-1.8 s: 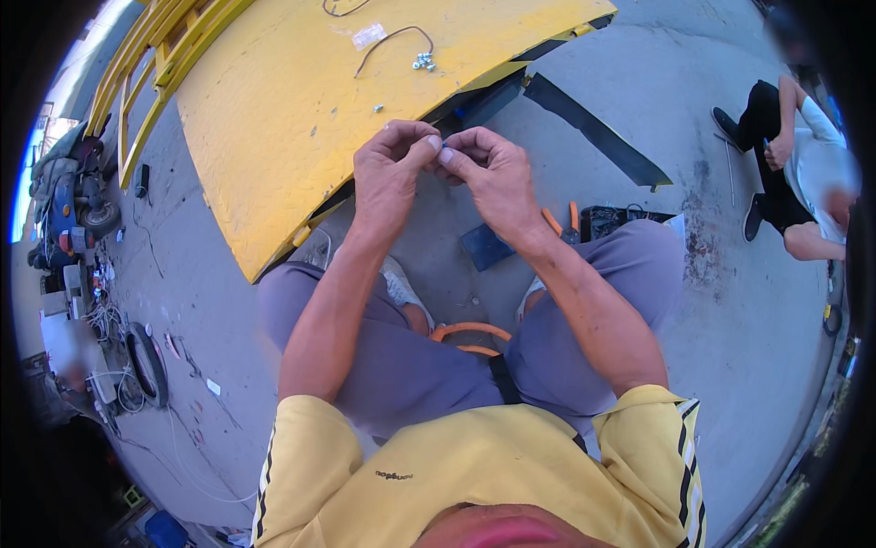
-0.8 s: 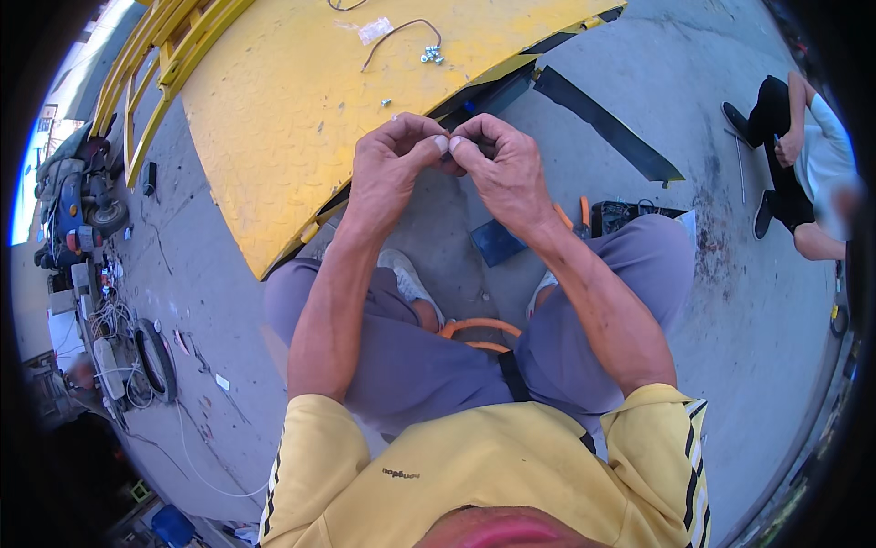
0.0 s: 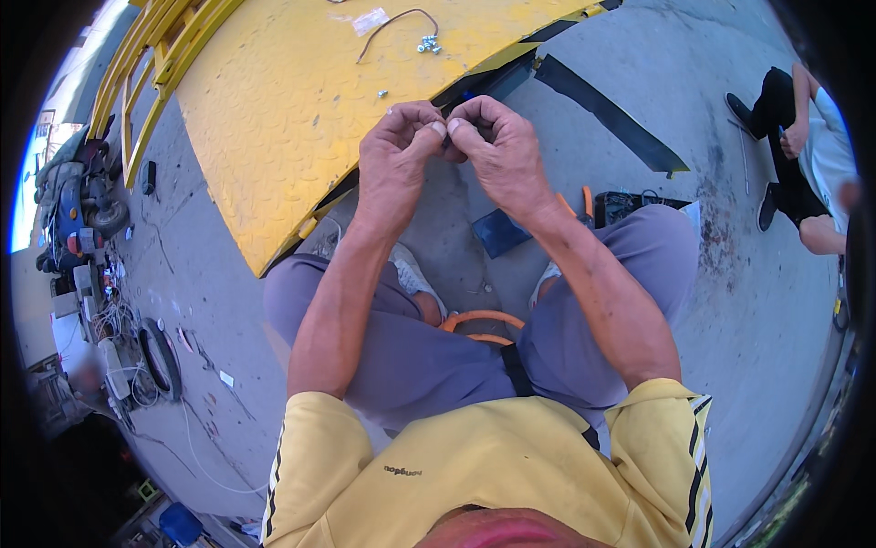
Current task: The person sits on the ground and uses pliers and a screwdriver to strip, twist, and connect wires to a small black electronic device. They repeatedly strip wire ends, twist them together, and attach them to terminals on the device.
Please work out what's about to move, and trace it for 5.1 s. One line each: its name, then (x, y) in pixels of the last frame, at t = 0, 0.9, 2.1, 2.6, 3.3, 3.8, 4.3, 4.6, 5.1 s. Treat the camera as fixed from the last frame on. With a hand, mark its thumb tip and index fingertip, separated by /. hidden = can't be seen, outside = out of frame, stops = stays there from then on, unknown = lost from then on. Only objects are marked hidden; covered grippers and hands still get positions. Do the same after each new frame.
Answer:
left hand: (438, 128)/(436, 121) (445, 133)/(446, 123) (428, 122)/(429, 120) (419, 121)/(421, 124) (427, 137)/(428, 141) (421, 139)/(422, 142) (436, 143)/(431, 136) (433, 140)/(424, 122) (415, 124)/(428, 138)
right hand: (449, 124)/(446, 127) (450, 127)/(455, 130) (438, 129)/(435, 127) (438, 139)/(435, 137) (446, 138)/(445, 135) (446, 139)/(444, 132) (448, 130)/(444, 131) (450, 124)/(443, 128) (443, 129)/(437, 128)

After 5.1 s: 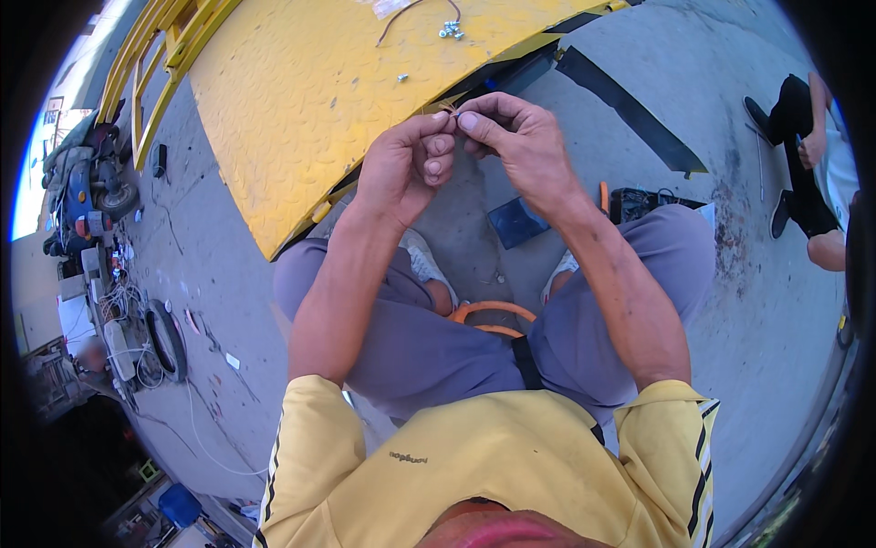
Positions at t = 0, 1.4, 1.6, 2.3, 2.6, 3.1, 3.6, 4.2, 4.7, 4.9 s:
left hand: (438, 110)/(451, 124) (455, 118)/(461, 120) (435, 123)/(435, 98) (441, 142)/(430, 142) (440, 130)/(444, 112) (444, 121)/(435, 122) (461, 126)/(453, 126) (454, 115)/(453, 119) (395, 81)/(390, 71) (402, 79)/(399, 72)
right hand: (466, 116)/(460, 115) (474, 110)/(468, 109) (475, 111)/(467, 112) (462, 139)/(462, 132) (473, 133)/(469, 131) (468, 133)/(468, 124) (474, 126)/(471, 123) (473, 119)/(471, 119) (483, 111)/(479, 113) (483, 112)/(478, 111)

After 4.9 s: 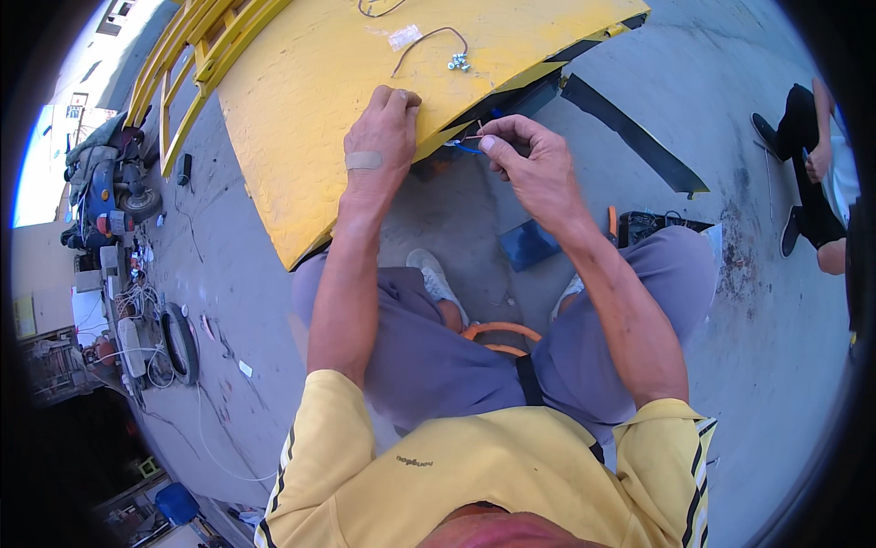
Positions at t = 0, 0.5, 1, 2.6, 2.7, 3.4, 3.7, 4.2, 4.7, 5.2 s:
small silver screw connector: (425, 113) (451, 130) (459, 134) (441, 155) (443, 155) (475, 149) (477, 150) (469, 163) (477, 146) (470, 162)
left hand: (415, 107)/(412, 101) (449, 131)/(446, 121) (455, 140)/(454, 128) (437, 150)/(437, 148) (437, 150)/(437, 149) (462, 167)/(461, 145) (464, 160)/(462, 146) (461, 164)/(458, 164) (461, 156)/(461, 140) (462, 159)/(463, 166)
right hand: (487, 139)/(483, 138) (482, 145)/(480, 140) (479, 146)/(481, 139) (457, 163)/(455, 153) (457, 164)/(455, 155) (482, 151)/(479, 142) (486, 154)/(482, 144) (485, 166)/(478, 155) (487, 150)/(485, 139) (486, 159)/(478, 150)

